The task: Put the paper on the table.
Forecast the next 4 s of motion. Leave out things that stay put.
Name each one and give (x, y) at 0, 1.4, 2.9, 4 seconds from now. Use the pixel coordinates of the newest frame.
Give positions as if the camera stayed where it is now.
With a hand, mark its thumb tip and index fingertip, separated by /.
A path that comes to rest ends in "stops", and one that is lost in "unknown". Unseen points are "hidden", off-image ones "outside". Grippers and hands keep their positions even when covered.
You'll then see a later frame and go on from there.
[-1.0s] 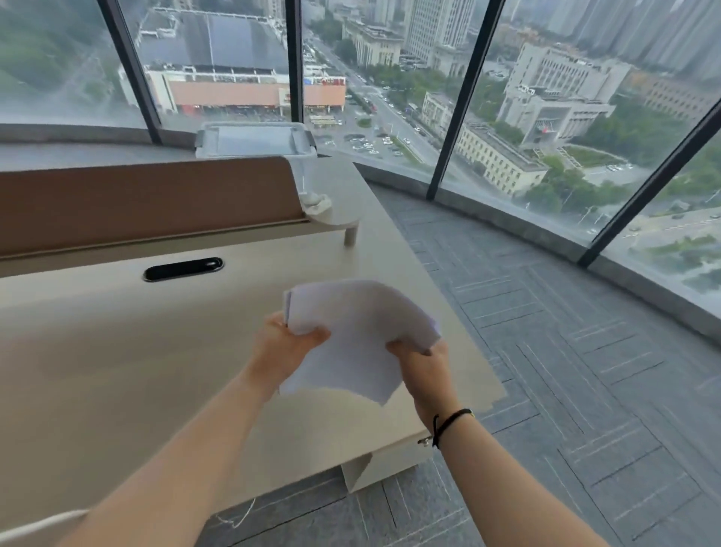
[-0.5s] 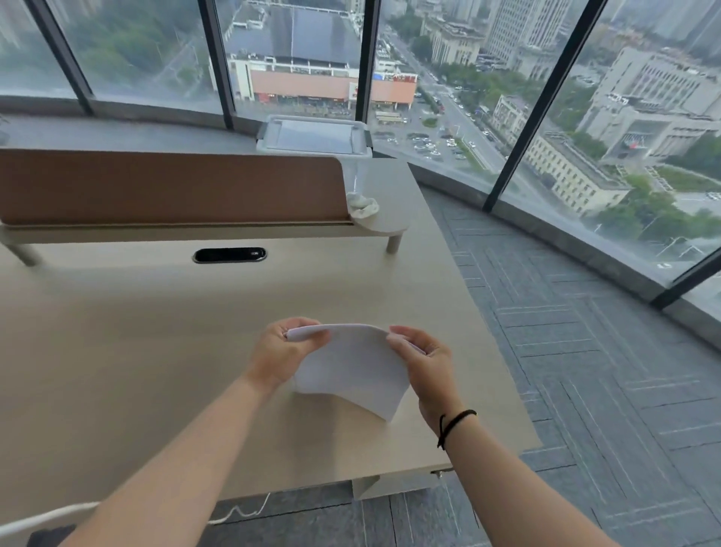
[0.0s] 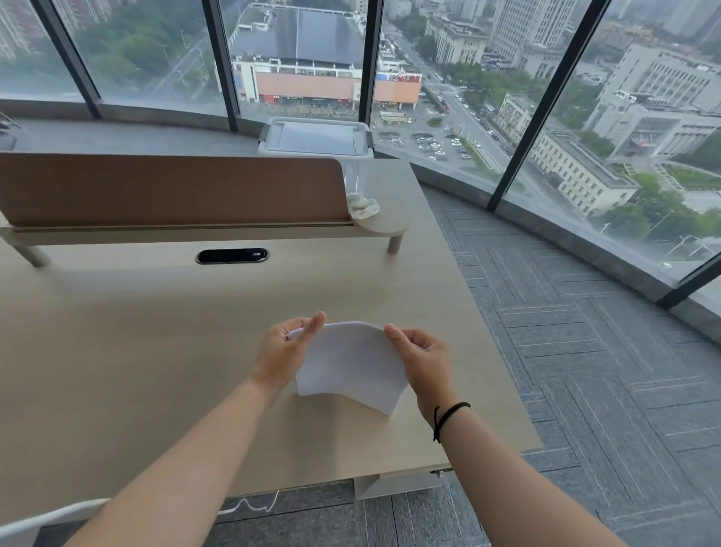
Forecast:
stack of white paper: (350, 362) (346, 354) (407, 309) (409, 292)
left hand: (323, 315)/(328, 332) (316, 355)/(326, 341) (372, 311)/(376, 305) (382, 288)/(388, 284)
right hand: (387, 326)/(386, 339) (384, 368)/(377, 345) (444, 317)/(436, 311) (437, 295)/(430, 290)

